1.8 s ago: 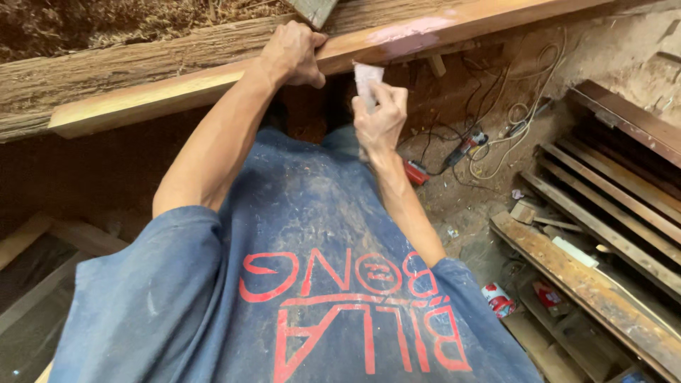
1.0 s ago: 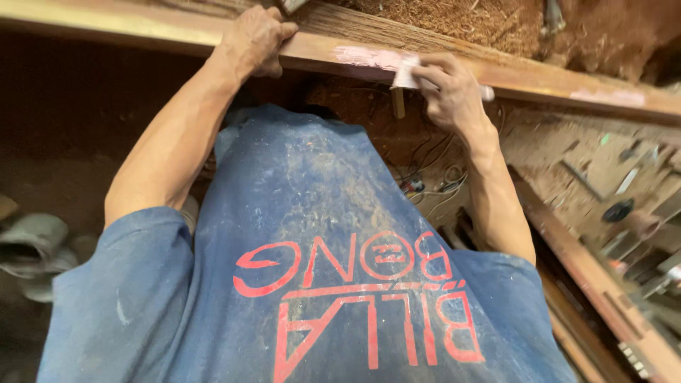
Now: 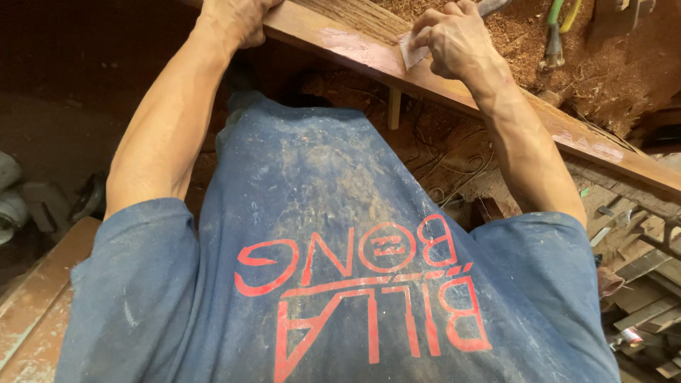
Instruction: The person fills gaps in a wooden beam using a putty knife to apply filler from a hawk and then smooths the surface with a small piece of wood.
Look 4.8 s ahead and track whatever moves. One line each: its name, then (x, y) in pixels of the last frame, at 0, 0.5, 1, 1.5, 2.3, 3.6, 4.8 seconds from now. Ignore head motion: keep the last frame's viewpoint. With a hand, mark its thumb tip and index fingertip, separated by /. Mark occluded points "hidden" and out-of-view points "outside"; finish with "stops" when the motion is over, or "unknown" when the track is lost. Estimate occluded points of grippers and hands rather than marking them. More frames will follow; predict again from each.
metal putty knife: (434, 37) (375, 40) (461, 87) (409, 92) (386, 97) (324, 54) (389, 84)
long wooden beam with filler patches: (364, 52) (360, 49) (373, 52) (376, 52) (369, 38) (361, 40) (367, 44)
left hand: (253, 22)/(271, 7) (254, 28)/outside (267, 24)/outside (264, 20)/outside outside (252, 13)/outside (260, 11)/outside
right hand: (443, 56)/(414, 50) (375, 63)/(354, 54) (457, 95)/(455, 84) (394, 90)/(419, 80) (386, 88)/(390, 83) (323, 43)/(334, 52) (394, 74)/(392, 75)

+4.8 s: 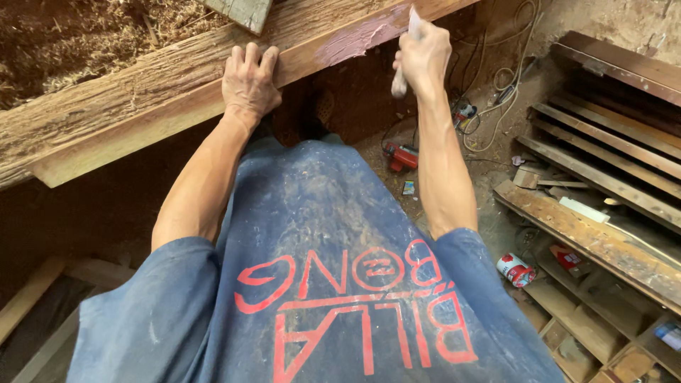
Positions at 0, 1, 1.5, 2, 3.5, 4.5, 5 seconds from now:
metal putty knife: (408, 49) (401, 33) (316, 102) (389, 66) (394, 87) outside outside
wooden hawk board with pink filler: (240, 12) (240, 12) (240, 12) (240, 12) outside outside outside
long wooden beam with filler patches: (364, 36) (361, 37) (362, 33) (363, 24) (400, 13) stops
left hand: (270, 79)/(275, 52) (272, 79)/(277, 51) (269, 77)/(276, 48) (275, 86)/(272, 49) outside/(248, 8) (244, 1)/(240, 1) (263, 8)/outside
right hand: (406, 37)/(405, 38) (394, 22)/(390, 31) (311, 91)/(308, 88) (386, 58)/(392, 40) (400, 80)/(390, 64) outside outside

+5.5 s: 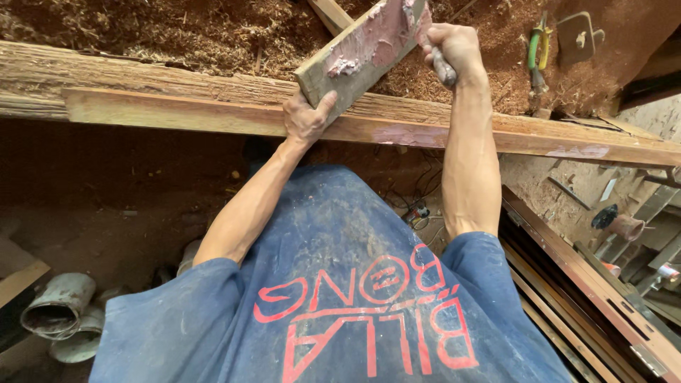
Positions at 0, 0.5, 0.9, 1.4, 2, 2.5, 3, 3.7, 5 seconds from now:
metal putty knife: (434, 51) (412, 45) (386, 65) (403, 54) (429, 164) (399, 162) (404, 148) (410, 152) (410, 143)
wooden hawk board with pink filler: (364, 51) (360, 56) (355, 57) (352, 63) (344, 74) (379, 95) stops
long wooden beam with filler patches: (411, 135) (411, 135) (411, 135) (411, 135) (411, 135) (401, 117) (404, 115) (408, 117) (418, 113)
left hand: (333, 96)/(324, 85) (334, 101)/(325, 86) (336, 100)/(327, 92) (338, 98)/(329, 91) (317, 70)/(281, 57) (311, 130)/(320, 93) (310, 119)/(324, 98) stops
right hand: (433, 34)/(420, 36) (408, 30)/(402, 24) (380, 58)/(379, 49) (398, 44)/(393, 34) (437, 154)/(427, 144) (400, 163)/(405, 153) (394, 146)/(413, 140) (398, 154)/(417, 144) (407, 137)/(406, 127)

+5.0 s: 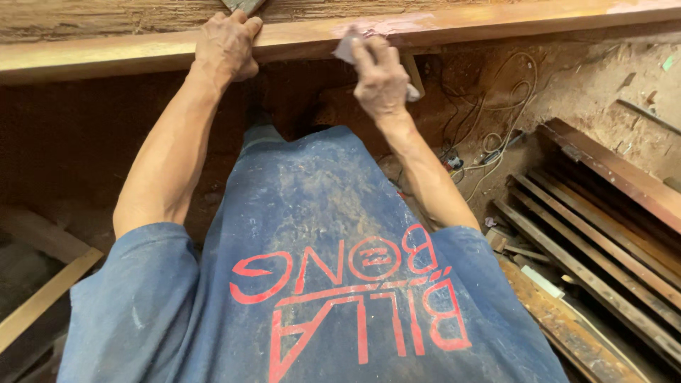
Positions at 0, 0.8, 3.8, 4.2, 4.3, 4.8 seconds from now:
metal putty knife: (368, 62) (337, 65) (393, 5) (400, 3) (369, 4) outside
long wooden beam with filler patches: (392, 29) (368, 27) hidden (370, 24) stops
left hand: (243, 58)/(253, 26) (228, 59)/(233, 30) unknown
right hand: (364, 55)/(357, 40) (339, 67)/(315, 53) (400, 27)/(377, 16) (410, 20)/(388, 5) (379, 22)/(356, 5) outside

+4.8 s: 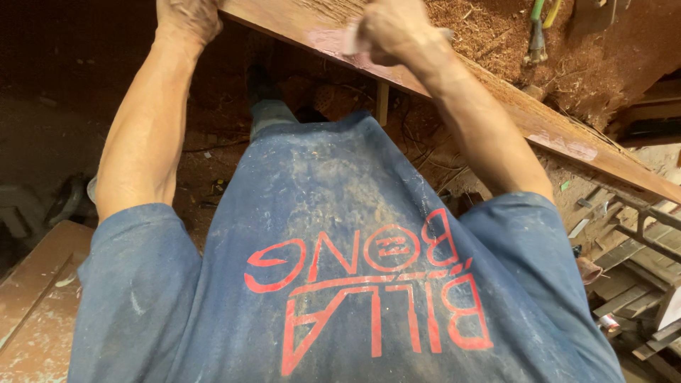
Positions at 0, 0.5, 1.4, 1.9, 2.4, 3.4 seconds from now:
metal putty knife: (381, 38) (363, 41) (362, 59) (390, 107) (315, 89) (259, 79)
long wooden beam with filler patches: (351, 50) (348, 52) (343, 53) (340, 54) (321, 43) (303, 43)
right hand: (384, 41)/(372, 38) (357, 63)/(338, 44) (373, 62)/(353, 59) (384, 115)/(389, 98) (313, 77)/(335, 74) (252, 67)/(277, 61)

